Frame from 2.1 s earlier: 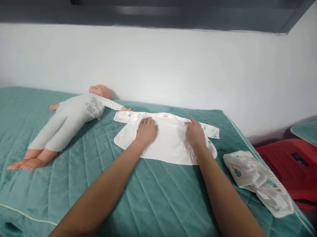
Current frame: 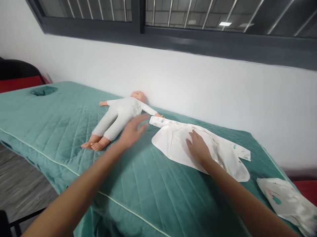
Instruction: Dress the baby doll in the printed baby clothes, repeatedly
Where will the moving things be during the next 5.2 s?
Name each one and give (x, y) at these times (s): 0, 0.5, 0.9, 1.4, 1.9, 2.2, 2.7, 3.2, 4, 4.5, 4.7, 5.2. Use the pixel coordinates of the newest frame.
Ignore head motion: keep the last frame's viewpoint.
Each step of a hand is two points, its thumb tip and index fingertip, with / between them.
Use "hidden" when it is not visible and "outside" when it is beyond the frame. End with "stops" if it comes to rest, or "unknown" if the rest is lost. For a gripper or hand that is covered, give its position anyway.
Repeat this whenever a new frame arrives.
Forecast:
baby doll with white cloth body: (121, 112) (124, 110) (133, 105) (201, 136) (202, 138) (200, 142) (197, 145) (204, 149) (210, 148) (211, 148) (212, 146) (209, 144)
printed baby shirt: (191, 145) (191, 145) (191, 145) (191, 145) (191, 145) (173, 149) (173, 148) (179, 148) stops
left hand: (147, 123)/(149, 117) (115, 107)/(118, 114) (124, 100)/(128, 107) (199, 133)/(196, 132) (190, 132)/(189, 139) (179, 129)/(180, 130) (175, 129)/(173, 127) (172, 126)/(171, 127) (172, 123)/(172, 126) (177, 127)/(176, 128) (177, 127)/(177, 129) (179, 126)/(178, 128)

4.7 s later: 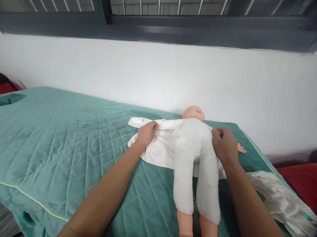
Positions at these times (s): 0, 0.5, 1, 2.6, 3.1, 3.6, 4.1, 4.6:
baby doll with white cloth body: (194, 142) (191, 140) (177, 136) hidden (171, 136) (173, 128) (175, 136) (176, 130)
printed baby shirt: (162, 146) (161, 147) (151, 148) (149, 143) (151, 138) (158, 128) (161, 126) (162, 125)
left hand: (157, 125)/(157, 127) (159, 123)/(158, 126) (160, 121)/(161, 123) (149, 126)/(147, 128) (164, 114)/(160, 118) (178, 135)/(182, 137) (167, 153)/(160, 146) (166, 146)/(170, 150)
right hand: (213, 127)/(212, 127) (211, 132)/(210, 132) (194, 132)/(195, 125) unknown

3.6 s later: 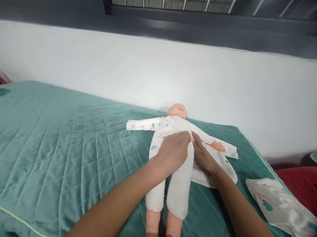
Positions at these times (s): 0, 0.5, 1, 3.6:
baby doll with white cloth body: (176, 132) (178, 141) (179, 134) (175, 169)
printed baby shirt: (161, 132) (166, 131) (166, 129) (209, 170)
left hand: (184, 141)/(187, 143) (174, 163)/(166, 155) (172, 154)/(176, 158) (210, 139)/(213, 138)
right hand: (191, 140)/(189, 129) (191, 139)/(189, 130) (192, 139)/(192, 129) (212, 152)/(202, 145)

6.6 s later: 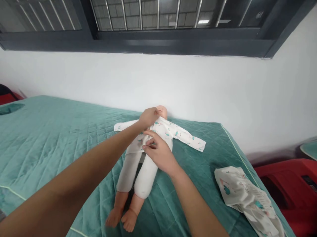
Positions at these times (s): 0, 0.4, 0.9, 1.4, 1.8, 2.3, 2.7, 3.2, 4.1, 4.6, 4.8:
baby doll with white cloth body: (144, 151) (143, 146) (138, 147) (143, 152) stops
printed baby shirt: (161, 132) (149, 135) (145, 135) (146, 137) (146, 138) (150, 138) (151, 138) stops
left hand: (156, 115)/(158, 113) (137, 132)/(139, 130) (130, 153)/(134, 148) (130, 151)/(135, 150) (125, 159)/(130, 158) (124, 158)/(129, 150) (129, 158)/(129, 151) (134, 159)/(132, 157) (133, 158)/(134, 158) (127, 160)/(129, 161) (126, 161)/(128, 161)
right hand: (144, 145)/(142, 132) (155, 137)/(151, 129) (150, 153)/(152, 138) (162, 165)/(159, 151) (166, 166)/(163, 159) (169, 166)/(170, 163) (169, 163)/(170, 158) (166, 162)/(167, 161) (166, 169)/(168, 160) (173, 168)/(173, 157) (173, 170)/(174, 158)

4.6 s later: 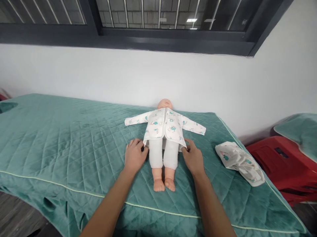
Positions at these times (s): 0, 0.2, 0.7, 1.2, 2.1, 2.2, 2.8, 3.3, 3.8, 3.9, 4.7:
baby doll with white cloth body: (164, 135) (164, 135) (164, 135) (166, 128) (166, 129) (166, 129) (166, 131) (166, 131) stops
left hand: (145, 146)/(145, 147) (144, 146)/(145, 146) (146, 127)/(148, 127) unknown
right hand: (185, 148)/(183, 140) (184, 149)/(184, 141) (189, 131)/(188, 130) (179, 117)/(174, 118) (184, 118)/(182, 119) (187, 119)/(187, 120) (200, 119)/(199, 117) (204, 119)/(203, 116) (201, 118)/(206, 115) (198, 117)/(203, 113) (165, 106)/(166, 109)

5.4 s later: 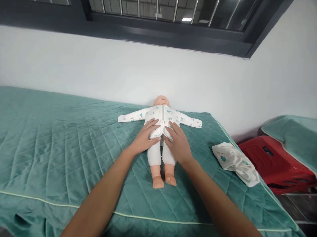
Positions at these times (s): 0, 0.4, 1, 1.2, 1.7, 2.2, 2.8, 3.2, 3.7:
printed baby shirt: (162, 120) (162, 120) (180, 126) (182, 126) (182, 128) (182, 128) (182, 128) hidden hidden
printed baby pants: (236, 162) (236, 162) (236, 162) (236, 162) (236, 162) (235, 162) (200, 230) hidden outside
left hand: (161, 138)/(162, 127) (158, 136)/(159, 132) (128, 121)/(130, 126) (124, 123)/(126, 129) (125, 129)/(121, 130) (130, 142)/(131, 140) (208, 186)/(188, 160) (96, 112)/(100, 129) (170, 147)/(159, 130)
right hand: (166, 137)/(163, 128) (169, 138)/(163, 134) (191, 132)/(191, 134) (194, 133)/(196, 136) (198, 143)/(203, 141) (236, 160)/(243, 167) (213, 182)/(200, 167) unknown

